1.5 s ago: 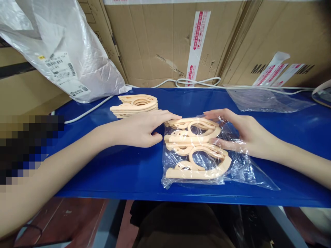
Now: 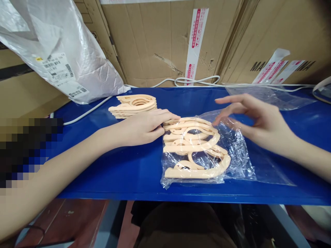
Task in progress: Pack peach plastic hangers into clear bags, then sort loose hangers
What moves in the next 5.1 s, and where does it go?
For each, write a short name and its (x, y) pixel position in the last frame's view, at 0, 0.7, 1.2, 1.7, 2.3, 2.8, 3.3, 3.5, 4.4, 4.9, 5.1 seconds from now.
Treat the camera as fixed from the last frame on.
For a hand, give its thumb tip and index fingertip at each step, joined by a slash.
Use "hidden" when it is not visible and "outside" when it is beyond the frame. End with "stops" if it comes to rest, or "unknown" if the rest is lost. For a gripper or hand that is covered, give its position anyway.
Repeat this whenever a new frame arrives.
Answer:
left hand: (164, 126)/(181, 122) (175, 126)/(183, 122) (182, 141)/(195, 127) (202, 152)/(213, 133) (213, 170)/(227, 145) (213, 173)/(224, 144) (213, 171)/(223, 146) (212, 165)/(222, 147) (209, 156)/(219, 147) (213, 169)/(220, 156) (215, 176)/(221, 158)
right hand: (223, 122)/(215, 104) (224, 122)/(221, 100) (230, 117)/(222, 99) (228, 118)/(219, 101) (226, 115)/(215, 98) (233, 111)/(215, 94) (220, 136)/(210, 101) (219, 138)/(207, 105) (217, 141)/(199, 119) (216, 141)/(197, 130) (215, 141)/(197, 131)

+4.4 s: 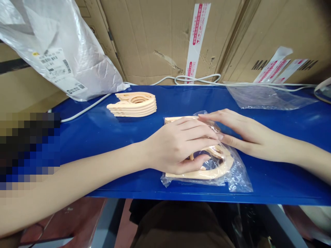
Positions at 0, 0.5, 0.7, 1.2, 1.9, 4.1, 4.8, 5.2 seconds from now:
clear bag filled with peach hangers: (202, 150) (203, 151) (202, 152) (202, 152) (203, 142) (181, 92) stops
clear plastic bag: (267, 96) (267, 96) (267, 96) (267, 96) (267, 96) (239, 118) (220, 162) (221, 147)
left hand: (208, 155)/(218, 146) (212, 168)/(219, 155) (213, 175)/(220, 157) (212, 162)/(220, 157) (208, 178)/(217, 146) (183, 128)/(199, 114) (195, 139)/(203, 126) (191, 134)/(190, 124)
right hand: (216, 140)/(198, 117) (216, 140)/(196, 129) (215, 140)/(196, 129) (214, 140)/(197, 128) (213, 129)/(198, 118) (235, 145)/(221, 122) (230, 188)/(202, 165) (214, 150)/(201, 136)

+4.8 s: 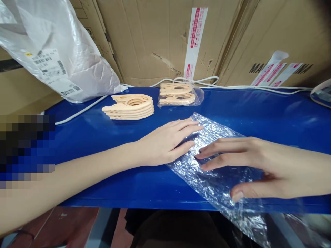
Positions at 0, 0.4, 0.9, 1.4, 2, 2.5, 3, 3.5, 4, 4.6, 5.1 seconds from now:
clear plastic bag: (220, 169) (219, 153) (216, 148) (216, 149) (215, 149) (216, 149) (215, 148) (209, 144) (208, 136) stops
left hand: (193, 143)/(202, 129) (189, 138)/(188, 128) (183, 137)/(192, 129) (183, 138)/(192, 127) (184, 138)/(186, 124) (190, 157)/(195, 131) (187, 180)/(195, 125) (187, 155)/(190, 123) (188, 151)/(188, 121) (186, 145)/(190, 124) unknown
right hand: (230, 198)/(201, 172) (213, 155)/(199, 140) (209, 158)/(193, 134) (211, 158)/(194, 134) (212, 158)/(194, 134) (211, 159)/(194, 132) (211, 154)/(196, 129) (228, 122)/(228, 122) (222, 118)/(230, 131) (213, 151)/(200, 134) (215, 153)/(197, 129)

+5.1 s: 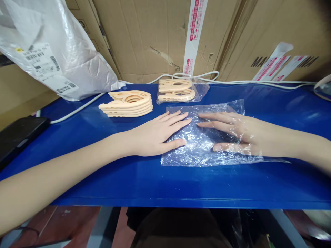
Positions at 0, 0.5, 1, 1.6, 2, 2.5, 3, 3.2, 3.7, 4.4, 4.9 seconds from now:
clear plastic bag: (208, 134) (208, 134) (209, 133) (209, 133) (209, 133) (210, 134) (209, 134) (210, 134) (210, 134) (210, 134) (218, 132)
right hand: (216, 150)/(197, 126) (216, 150)/(197, 123) (215, 147)/(201, 112) (216, 149)/(198, 118) (217, 149)/(197, 122) (216, 147)/(202, 111) (216, 148)/(199, 124) (216, 148)/(198, 124) (216, 149)/(198, 124) (217, 148)/(198, 124) (224, 146)/(204, 123)

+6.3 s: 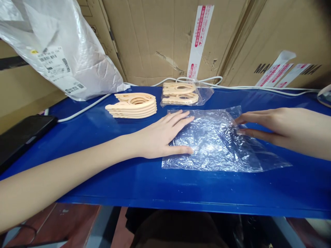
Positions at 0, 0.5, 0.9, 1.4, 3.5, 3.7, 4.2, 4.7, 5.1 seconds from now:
clear plastic bag: (209, 140) (208, 138) (207, 137) (207, 136) (196, 145) (187, 159) (192, 146) (198, 146) (198, 143)
peach folding plastic hanger: (134, 99) (134, 99) (134, 99) (134, 99) (135, 99) (135, 100) (140, 89) (196, 118) (209, 141)
left hand: (195, 154)/(194, 118) (188, 115)/(193, 65) (173, 100)/(149, 41) (172, 101)/(163, 56) (130, 114)/(142, 92) (134, 115)/(142, 91) (146, 108)/(145, 80) (199, 148)/(200, 96) (206, 167)/(213, 120)
right hand: (239, 133)/(230, 131) (237, 135)/(224, 127) (235, 133)/(223, 124) (234, 132)/(223, 124) (226, 148)/(215, 134) (222, 154)/(206, 139) (223, 145)/(212, 134) (229, 133)/(224, 129) (235, 137)/(221, 117)

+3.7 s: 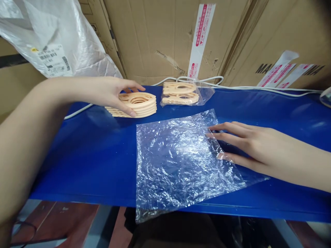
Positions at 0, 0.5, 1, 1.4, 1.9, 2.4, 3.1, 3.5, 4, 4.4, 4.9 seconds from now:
clear plastic bag: (186, 159) (191, 146) (197, 146) (197, 144) (197, 144) (197, 144) (197, 144) (196, 142) stops
peach folding plastic hanger: (134, 99) (139, 88) (196, 119) (208, 143) (208, 129) (208, 140) (212, 142) (256, 117) (234, 130) (214, 132) (213, 134)
left hand: (133, 114)/(142, 91) (146, 108)/(145, 79) (198, 149)/(200, 96) (205, 168)/(213, 120) (200, 156)/(200, 108) (202, 161)/(205, 118) (206, 167)/(208, 112) (192, 150)/(187, 109) (191, 150)/(185, 116) unknown
right hand: (222, 155)/(206, 139) (223, 146)/(212, 134) (229, 134)/(224, 130) (235, 139)/(220, 118) (231, 123)/(222, 108) (218, 163)/(206, 132) (215, 161)/(200, 132) (251, 129)/(237, 110) (238, 147)/(219, 126) (220, 152)/(202, 122) (224, 151)/(205, 127)

